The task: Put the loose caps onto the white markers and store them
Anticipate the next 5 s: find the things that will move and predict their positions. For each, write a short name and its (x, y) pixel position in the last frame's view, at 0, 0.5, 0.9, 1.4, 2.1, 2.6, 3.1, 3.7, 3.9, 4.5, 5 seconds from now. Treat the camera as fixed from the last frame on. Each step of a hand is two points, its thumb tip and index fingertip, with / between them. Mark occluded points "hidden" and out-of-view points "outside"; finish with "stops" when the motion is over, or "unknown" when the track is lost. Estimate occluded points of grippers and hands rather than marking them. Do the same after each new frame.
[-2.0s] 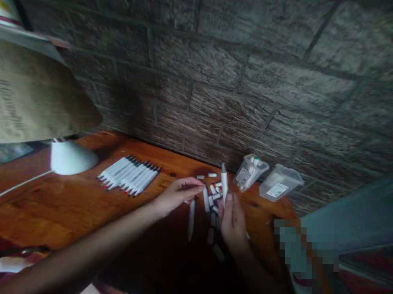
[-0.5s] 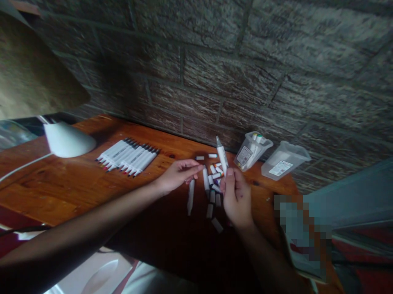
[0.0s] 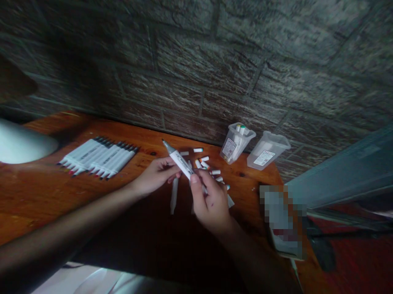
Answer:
white dual-tip marker (green): (181, 163) (183, 164) (181, 167) (163, 190) (212, 160) (192, 174) (193, 172) (192, 169) (193, 166) (164, 151) (163, 155)
white cap with green end: hidden hidden hidden hidden hidden hidden hidden hidden (197, 199) (205, 202) (190, 181)
right hand: (193, 180)/(186, 177) (193, 179)/(187, 178) (190, 180)/(185, 178) (171, 201)/(175, 197) (201, 170)/(200, 171) (190, 181)/(195, 184) (190, 180)/(195, 185) (192, 177)/(192, 180) (190, 176)/(189, 182) (189, 176)/(190, 183) (190, 178)/(188, 178)

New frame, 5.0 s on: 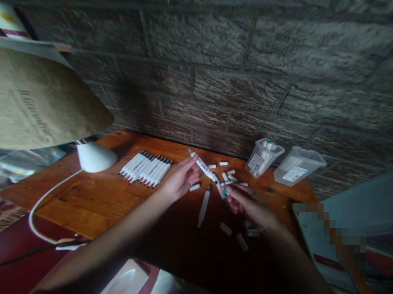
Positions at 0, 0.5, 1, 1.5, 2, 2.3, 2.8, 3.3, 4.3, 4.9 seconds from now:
white dual-tip marker (green): (203, 167) (208, 168) (211, 170) (217, 176) (235, 169) (257, 167) (260, 166) (257, 170) (268, 172) (216, 176)
left hand: (201, 155)/(196, 166) (205, 157)/(199, 167) (210, 164)/(207, 171) (216, 172)/(215, 178) (217, 175)/(219, 175) (208, 162)/(209, 168) (216, 174)/(215, 178) (225, 192)/(221, 199) (221, 187)/(222, 186) (213, 166)/(209, 177)
right hand: (228, 189)/(224, 188) (222, 194)/(218, 191) (221, 194)/(220, 195) (230, 189)/(224, 199) (239, 180)/(233, 184) (260, 171)/(248, 168) (266, 172)/(255, 180) (259, 170)/(249, 173) (272, 166)/(258, 172) (237, 180)/(232, 177)

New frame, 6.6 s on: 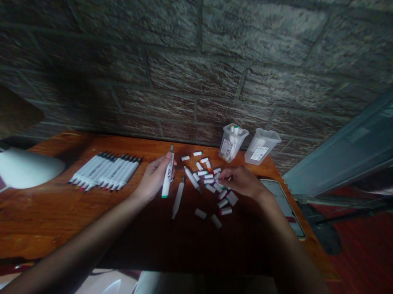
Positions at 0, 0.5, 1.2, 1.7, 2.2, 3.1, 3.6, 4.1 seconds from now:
white dual-tip marker (green): (168, 173) (177, 183) (179, 184) (186, 180) (191, 188) hidden hidden hidden
white cap with green end: (165, 193) (167, 201) (168, 198) hidden hidden hidden hidden hidden
left hand: (173, 154)/(176, 165) (188, 167)/(189, 176) (192, 175)/(190, 184) (192, 179)/(195, 185) (196, 193)/(200, 194) outside/(189, 285) (223, 278)/(228, 273) unknown
right hand: (220, 182)/(219, 184) (220, 183)/(217, 183) (218, 173)/(214, 174) (206, 175)/(204, 179) (199, 190)/(199, 192) (201, 179)/(202, 182) (201, 177)/(202, 180) (204, 173)/(204, 175)

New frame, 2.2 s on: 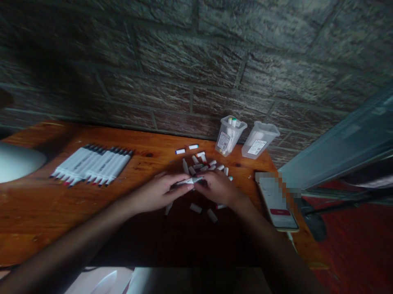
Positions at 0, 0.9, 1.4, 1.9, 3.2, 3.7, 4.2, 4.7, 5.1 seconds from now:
white dual-tip marker (green): (186, 182) hidden hidden hidden (127, 180) (129, 181) (148, 171) (163, 165) (190, 179)
white cap with green end: hidden hidden hidden hidden (96, 167) (96, 168) (123, 161) (132, 157) hidden
white cap with green end: hidden hidden hidden (196, 162) (175, 186) (168, 197) (176, 183) (190, 173) (206, 176)
left hand: (191, 188)/(195, 188) outside/(183, 277) (217, 268)/(222, 264) unknown
right hand: (194, 184)/(194, 186) (197, 173)/(197, 176) (196, 171)/(198, 174) (200, 166)/(199, 169) (176, 195)/(175, 188) (170, 203)/(168, 194) (181, 187)/(178, 182) (191, 174)/(187, 172) (207, 163)/(213, 181)

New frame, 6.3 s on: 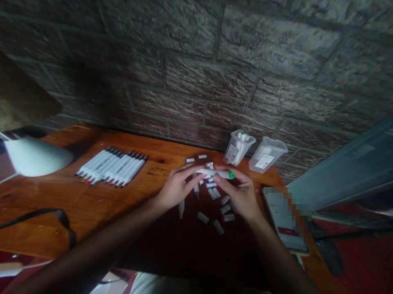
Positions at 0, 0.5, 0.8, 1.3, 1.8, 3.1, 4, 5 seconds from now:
white dual-tip marker (green): (212, 173) (215, 171) (214, 169) (218, 162) (274, 115) hidden hidden hidden
white cap with green end: (200, 171) (191, 178) (190, 176) (195, 164) (248, 126) hidden hidden hidden
white cap with green end: (228, 175) (239, 164) (238, 163) (246, 160) (309, 96) hidden hidden hidden
white uncapped dual-tip marker: (135, 171) (135, 171) (135, 171) (135, 171) (135, 171) hidden (176, 149) (151, 177)
left hand: (204, 179)/(209, 170) (204, 178)/(206, 173) (204, 178)/(205, 169) (194, 168)/(188, 178) (197, 168)/(196, 174) (189, 138)/(187, 145) (179, 153)/(183, 157) (154, 180)/(151, 179)
right hand: (215, 181)/(215, 171) (232, 167)/(232, 157) (234, 166)/(234, 159) (243, 160)/(242, 157) (294, 101)/(295, 100) (230, 164)/(227, 172) (225, 170)/(224, 183) (199, 186)/(200, 188)

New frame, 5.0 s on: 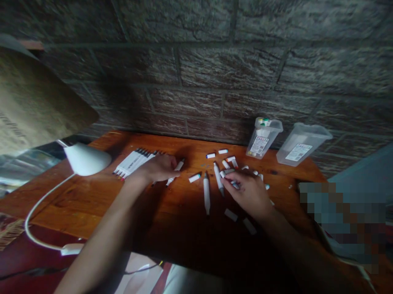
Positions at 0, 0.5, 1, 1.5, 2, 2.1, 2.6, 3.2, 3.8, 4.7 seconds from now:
white uncapped dual-tip marker: (219, 178) (217, 172) (226, 168) (224, 166) (213, 172) (208, 167) (215, 172) (244, 164) (253, 168) (269, 173)
white uncapped dual-tip marker: (206, 194) (206, 194) (206, 194) (206, 194) (206, 194) (206, 194) (206, 194) (206, 194) (213, 186) (212, 173)
white uncapped dual-tip marker: (175, 171) (163, 171) (166, 163) (164, 166) (161, 170) stops
left hand: (177, 175)/(175, 174) (167, 168)/(165, 166) (167, 162)/(168, 158) (190, 149)/(192, 151) (212, 164)/(212, 167) (209, 158)/(206, 164) (218, 170)/(217, 174) (200, 199)/(216, 201) (212, 188)/(218, 182) (217, 172)/(219, 174)
right hand: (223, 179)/(223, 181) (225, 180)/(224, 178) (235, 175)/(229, 168) (231, 177)/(225, 174) (223, 179)/(217, 179) (231, 173)/(228, 172) (217, 186)/(215, 181) (238, 166)/(237, 166) (242, 162)/(247, 180) (242, 165)/(238, 161)

